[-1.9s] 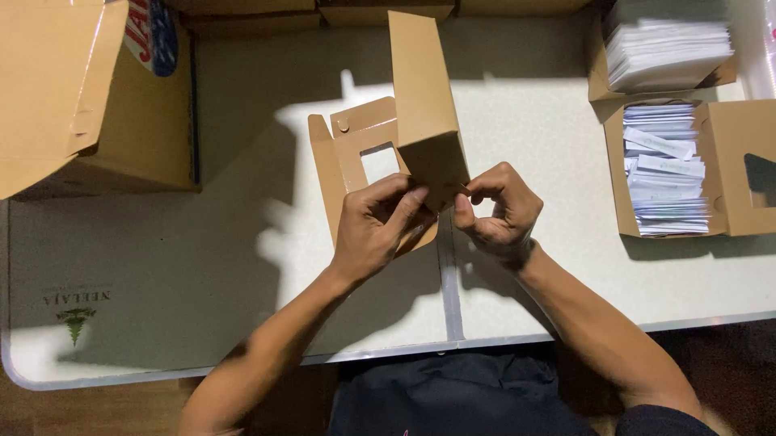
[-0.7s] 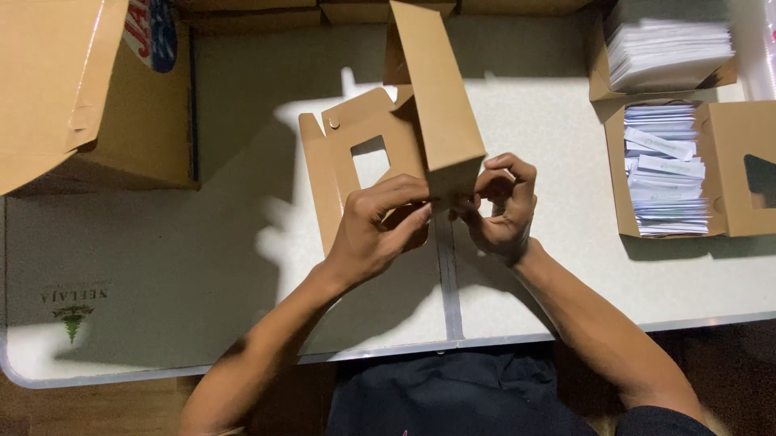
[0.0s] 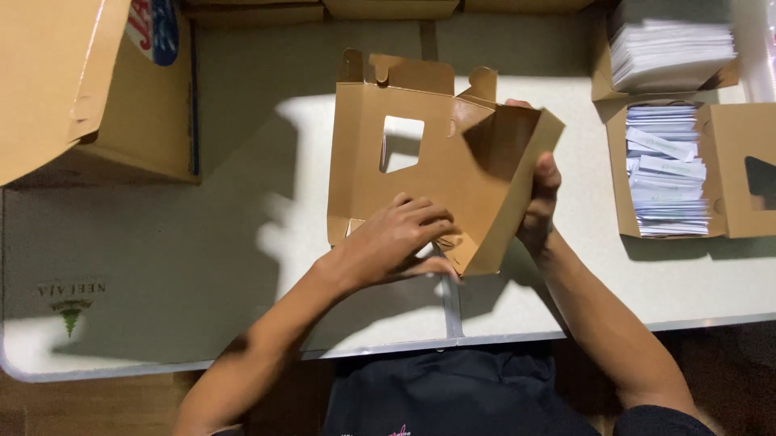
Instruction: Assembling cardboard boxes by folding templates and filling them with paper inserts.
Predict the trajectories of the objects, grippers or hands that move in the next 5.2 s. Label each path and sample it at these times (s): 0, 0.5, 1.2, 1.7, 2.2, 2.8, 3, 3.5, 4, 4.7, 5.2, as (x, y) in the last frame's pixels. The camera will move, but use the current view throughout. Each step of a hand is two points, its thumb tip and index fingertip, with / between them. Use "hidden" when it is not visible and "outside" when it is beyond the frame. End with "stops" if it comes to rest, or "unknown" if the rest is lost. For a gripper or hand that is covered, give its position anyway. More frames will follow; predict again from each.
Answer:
brown cardboard box with window: (443, 170) (419, 174) (410, 187) (417, 201) (416, 194) (413, 197) (413, 198) (409, 199) (408, 200) (399, 206) (394, 209)
left hand: (451, 274)/(454, 232) (413, 222)/(441, 195) (421, 215)/(416, 222) (441, 237)/(455, 232) (432, 220)/(437, 228) (432, 226)/(433, 231) (432, 226)/(427, 233) (427, 222)/(416, 230) stops
right hand: (531, 161)/(508, 120) (438, 275)/(475, 192) (475, 224)/(480, 175) (466, 203)/(470, 197) (476, 218)/(464, 209) (471, 222)/(461, 216) (476, 227)/(470, 209) (470, 225)/(468, 211) (468, 228)/(468, 213) (475, 243)/(460, 223) (464, 229)/(450, 209)

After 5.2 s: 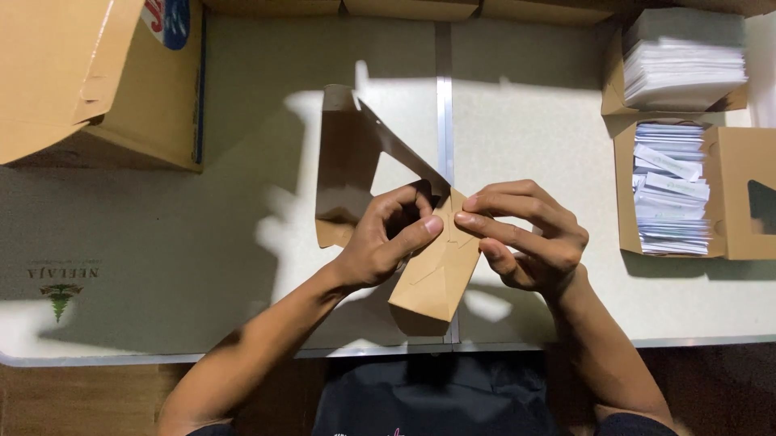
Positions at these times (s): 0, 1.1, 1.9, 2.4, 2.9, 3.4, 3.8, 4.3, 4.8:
brown cardboard box with window: (404, 212) (414, 213) (413, 211) (413, 213) (413, 218) (413, 218) (407, 229) stops
left hand: (436, 224)/(426, 232) (436, 229)/(435, 232) (435, 230)/(446, 229) (444, 232)/(445, 237) (447, 234)/(445, 238) (447, 236)/(444, 246) (451, 237)/(444, 245) (453, 232)/(443, 244) (454, 255)/(455, 226)
right hand: (475, 237)/(462, 216) (494, 247)/(491, 227) (491, 247)/(494, 186) (493, 228)/(479, 191) (485, 233)/(477, 192) (492, 251)/(491, 218) (486, 243)/(484, 221) (489, 248)/(485, 222) (488, 255)/(481, 206)

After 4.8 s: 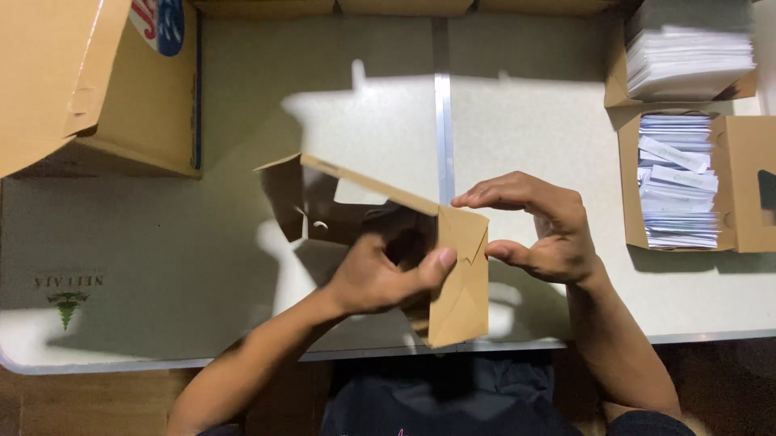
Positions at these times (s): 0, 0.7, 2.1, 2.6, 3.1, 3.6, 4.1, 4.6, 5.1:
brown cardboard box with window: (400, 236) (346, 237) (356, 163) (351, 172) (356, 161) (360, 154) (363, 157) (360, 167) (363, 164)
left hand: (450, 257)/(451, 226) (431, 283)/(430, 249) (432, 212)/(426, 199) (430, 215)/(425, 204) (429, 211)/(423, 210) (438, 211)/(428, 210) (443, 220)/(433, 208) (440, 215)/(434, 205) (442, 214)/(433, 203)
right hand: (485, 255)/(477, 204) (523, 283)/(504, 203) (463, 220)/(464, 197) (463, 219)/(458, 204) (452, 229)/(453, 209) (452, 223)/(455, 205) (455, 224)/(465, 207) stops

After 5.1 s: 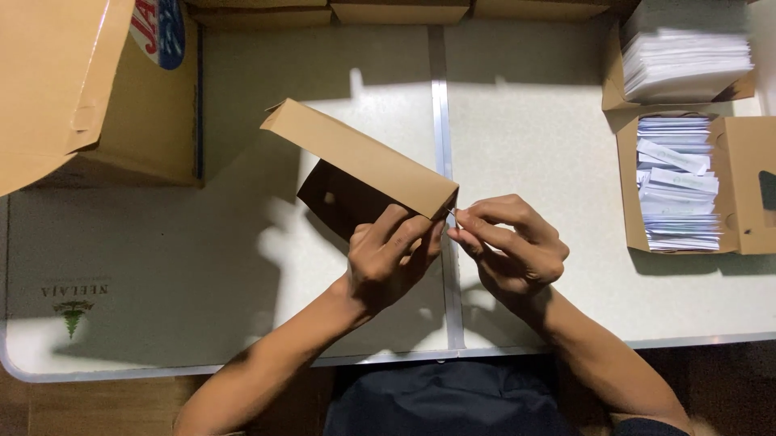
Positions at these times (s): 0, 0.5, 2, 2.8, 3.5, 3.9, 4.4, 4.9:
brown cardboard box with window: (361, 173) (357, 168) (425, 140) (387, 192) (379, 206) (374, 205) (365, 200) (354, 194)
left hand: (440, 221)/(431, 210) (440, 224)/(418, 210) (441, 214)/(445, 195) (422, 261)/(432, 247) (417, 254)/(435, 237) (414, 257)/(433, 245) (423, 254)/(429, 237) (428, 230)/(428, 220)
right hand: (450, 232)/(461, 218) (446, 229)/(440, 210) (475, 220)/(477, 202) (461, 252)/(462, 244) (452, 254)/(447, 242) (453, 256)/(449, 244) (466, 249)/(455, 233) (455, 239)/(450, 211)

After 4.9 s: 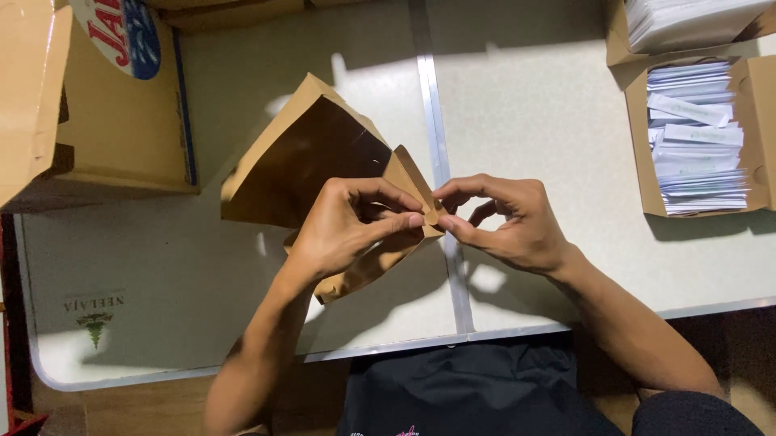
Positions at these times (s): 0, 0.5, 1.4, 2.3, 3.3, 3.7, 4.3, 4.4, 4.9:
left hand: (417, 218)/(417, 207) (427, 255)/(424, 193) (423, 204)/(419, 211) (420, 196)/(419, 206) (421, 194)/(420, 197) (418, 191)/(415, 193) (413, 195)/(408, 186) (412, 195)/(406, 184) (419, 188)/(400, 165)
right hand: (447, 224)/(440, 195) (450, 202)/(440, 173) (444, 199)/(436, 170) (443, 196)/(432, 183) (445, 207)/(434, 189) (440, 212)/(429, 189) (437, 218)/(422, 187) (436, 215)/(421, 189) (427, 219)/(424, 183)

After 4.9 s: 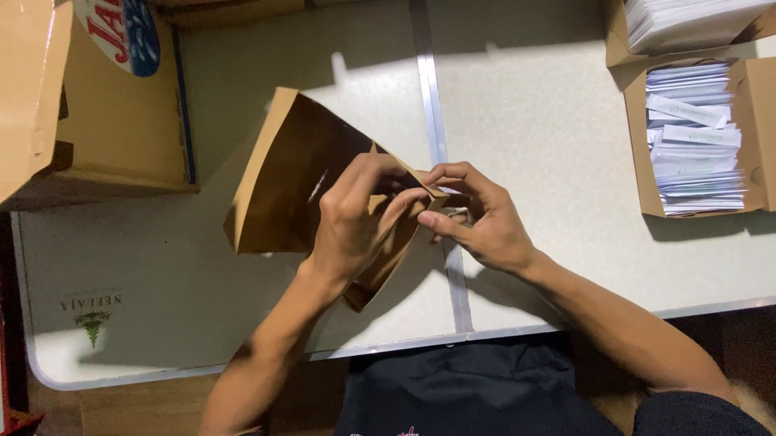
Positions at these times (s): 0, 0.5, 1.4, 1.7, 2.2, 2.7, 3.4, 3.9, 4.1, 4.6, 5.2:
brown cardboard box with window: (330, 194) (433, 176) (389, 220) (404, 113) (448, 145) (451, 143) (471, 154) (474, 162) (471, 165) (442, 152) (444, 153)
white paper napkin: hidden hidden hidden hidden hidden hidden (620, 166) (449, 215) (464, 213) stops
left hand: (420, 189)/(402, 166) (402, 206)/(404, 186) (317, 203)/(320, 160) (340, 151)/(319, 130) (382, 164)/(368, 148) (381, 165)/(374, 134) (387, 172)/(374, 151) (395, 184)/(386, 155) (396, 186)/(385, 158) (379, 174)/(372, 150) (382, 173)/(372, 152)
right hand: (428, 220)/(425, 184) (522, 127)/(512, 87) (451, 134)/(424, 69) (649, 34)/(645, 2) (691, 45)/(708, 29) (680, 39)/(692, 32) (667, 144)/(682, 108) (485, 185)/(474, 187) (532, 201)/(523, 174) (756, 170)/(768, 158) (740, 145)/(755, 137)

